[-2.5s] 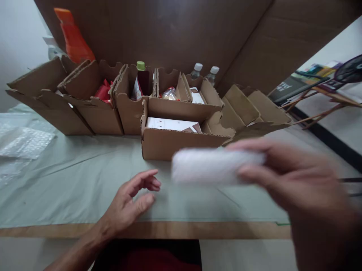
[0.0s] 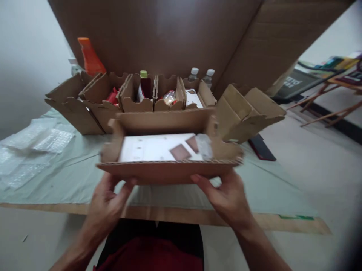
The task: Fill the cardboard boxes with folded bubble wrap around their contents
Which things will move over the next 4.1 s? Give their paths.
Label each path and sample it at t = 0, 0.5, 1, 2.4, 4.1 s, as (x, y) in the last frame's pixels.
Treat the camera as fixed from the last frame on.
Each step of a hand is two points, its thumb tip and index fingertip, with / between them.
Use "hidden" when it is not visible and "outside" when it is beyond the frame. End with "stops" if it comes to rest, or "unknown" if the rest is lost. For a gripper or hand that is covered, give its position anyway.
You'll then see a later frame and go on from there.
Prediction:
cardboard box holding a white carton: (170, 153) (246, 170) (259, 167) (231, 117) (231, 117)
cardboard box holding a white carton: (198, 96) (198, 96) (198, 96) (198, 96) (255, 192)
left hand: (138, 175)/(133, 163) (194, 168)/(194, 148) (213, 175)/(208, 150) (216, 188)/(218, 164) (195, 186)/(192, 165)
right hand: (195, 172)/(201, 164) (246, 191)/(255, 183) (241, 198)/(248, 192) (225, 145)/(225, 144) unknown

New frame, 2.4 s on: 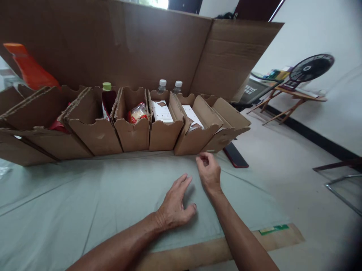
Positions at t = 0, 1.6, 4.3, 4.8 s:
cardboard box holding a white carton: (165, 124) (222, 221) (139, 151) (139, 151)
bubble wrap sheet: hidden hidden outside (21, 267)
left hand: (191, 207)/(192, 178) (163, 219)/(160, 188) outside outside

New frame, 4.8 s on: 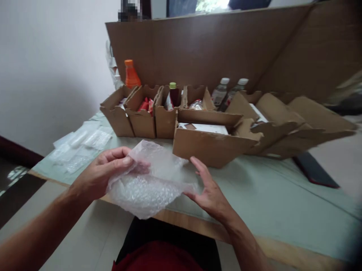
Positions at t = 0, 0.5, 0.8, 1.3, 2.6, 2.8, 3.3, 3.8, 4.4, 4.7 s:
bubble wrap sheet: (152, 181) (188, 189) (195, 190) (192, 190) (201, 195) (200, 191) (195, 192) (191, 190) (195, 189) (189, 190)
left hand: (137, 158)/(140, 161) (159, 167)/(158, 162) (170, 178)/(177, 178) (182, 202)/(189, 186) (177, 188)/(176, 190) (170, 189)/(173, 172) (166, 178)/(165, 170) (158, 182)/(159, 170) (169, 192)/(179, 181) (184, 208)/(189, 191)
right hand: (183, 187)/(187, 163) (241, 226)/(231, 213) (244, 217)/(235, 207) (220, 212)/(219, 195) (236, 235)/(233, 208) (235, 216)/(231, 215) (234, 210)/(232, 212) (226, 198)/(224, 201) (229, 200)/(228, 195) (195, 201)/(193, 185)

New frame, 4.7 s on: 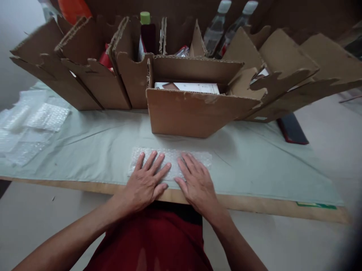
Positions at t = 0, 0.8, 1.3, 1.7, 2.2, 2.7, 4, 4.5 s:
bubble wrap sheet: (171, 164) (179, 180) (180, 186) (181, 185) (182, 179) (181, 179) (186, 177) (187, 175)
left hand: (166, 182)/(171, 165) (147, 174)/(161, 167) (151, 182)/(175, 172) (162, 200)/(167, 201) (161, 191)/(168, 180) (160, 194)/(168, 182) (162, 187)/(170, 176) (168, 188)/(173, 187)
right hand: (177, 174)/(176, 158) (225, 206)/(212, 204) (167, 226)/(162, 227) (173, 214)/(172, 188) (193, 205)/(192, 195) (179, 216)/(179, 194) (179, 210)/(176, 198) (188, 198)/(180, 190)

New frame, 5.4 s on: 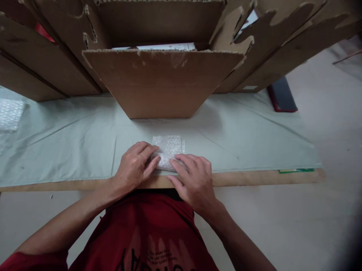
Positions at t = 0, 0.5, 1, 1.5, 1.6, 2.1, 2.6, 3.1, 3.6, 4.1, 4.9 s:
bubble wrap sheet: (168, 153) (168, 156) (167, 159) (171, 160) (171, 161) (174, 161) (179, 153) (184, 175) (179, 172) (252, 13) (208, 58)
left hand: (157, 156)/(158, 151) (161, 156)/(163, 144) (155, 167)/(160, 160) (152, 170)/(157, 167) (153, 170)/(158, 168) (159, 158)/(163, 155) (158, 157)/(153, 142) (175, 182)/(183, 178) (170, 176)/(175, 169) (154, 161)/(161, 160) (149, 160)/(157, 160)
right hand: (170, 170)/(170, 161) (175, 169)/(165, 164) (169, 174)/(167, 161) (179, 148)/(176, 136) (178, 146)/(176, 134) (187, 149)/(183, 142) (182, 160)/(177, 154) (182, 183)/(178, 157) (188, 167)/(183, 158) outside (224, 18)/(224, 30)

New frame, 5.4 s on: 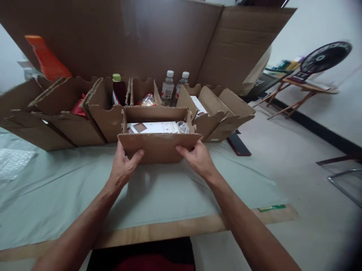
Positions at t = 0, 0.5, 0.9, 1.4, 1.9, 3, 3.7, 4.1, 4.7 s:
cardboard box holding a white carton: (159, 138) (117, 119) (92, 183) (196, 153) (198, 144) (185, 126) (177, 113) stops
cardboard box holding a snack packet: (144, 94) (144, 94) (144, 94) (144, 94) (144, 94) (144, 94) (144, 94) (144, 94) (143, 125)
left hand: (146, 149)/(135, 134) (88, 170)/(75, 145) (64, 218)/(55, 196) (164, 149)/(156, 131) (180, 162)/(170, 142) (173, 157)/(169, 142) (172, 164)/(168, 146) (172, 162)/(169, 147) (144, 189)/(142, 172)
right hand: (179, 147)/(180, 136) (161, 154)/(171, 133) (136, 193)/(146, 156) (202, 185)/(219, 170) (197, 174)/(208, 162) (183, 155)/(195, 149) (176, 144)/(175, 134) (171, 143)/(168, 135) (150, 142)/(148, 146)

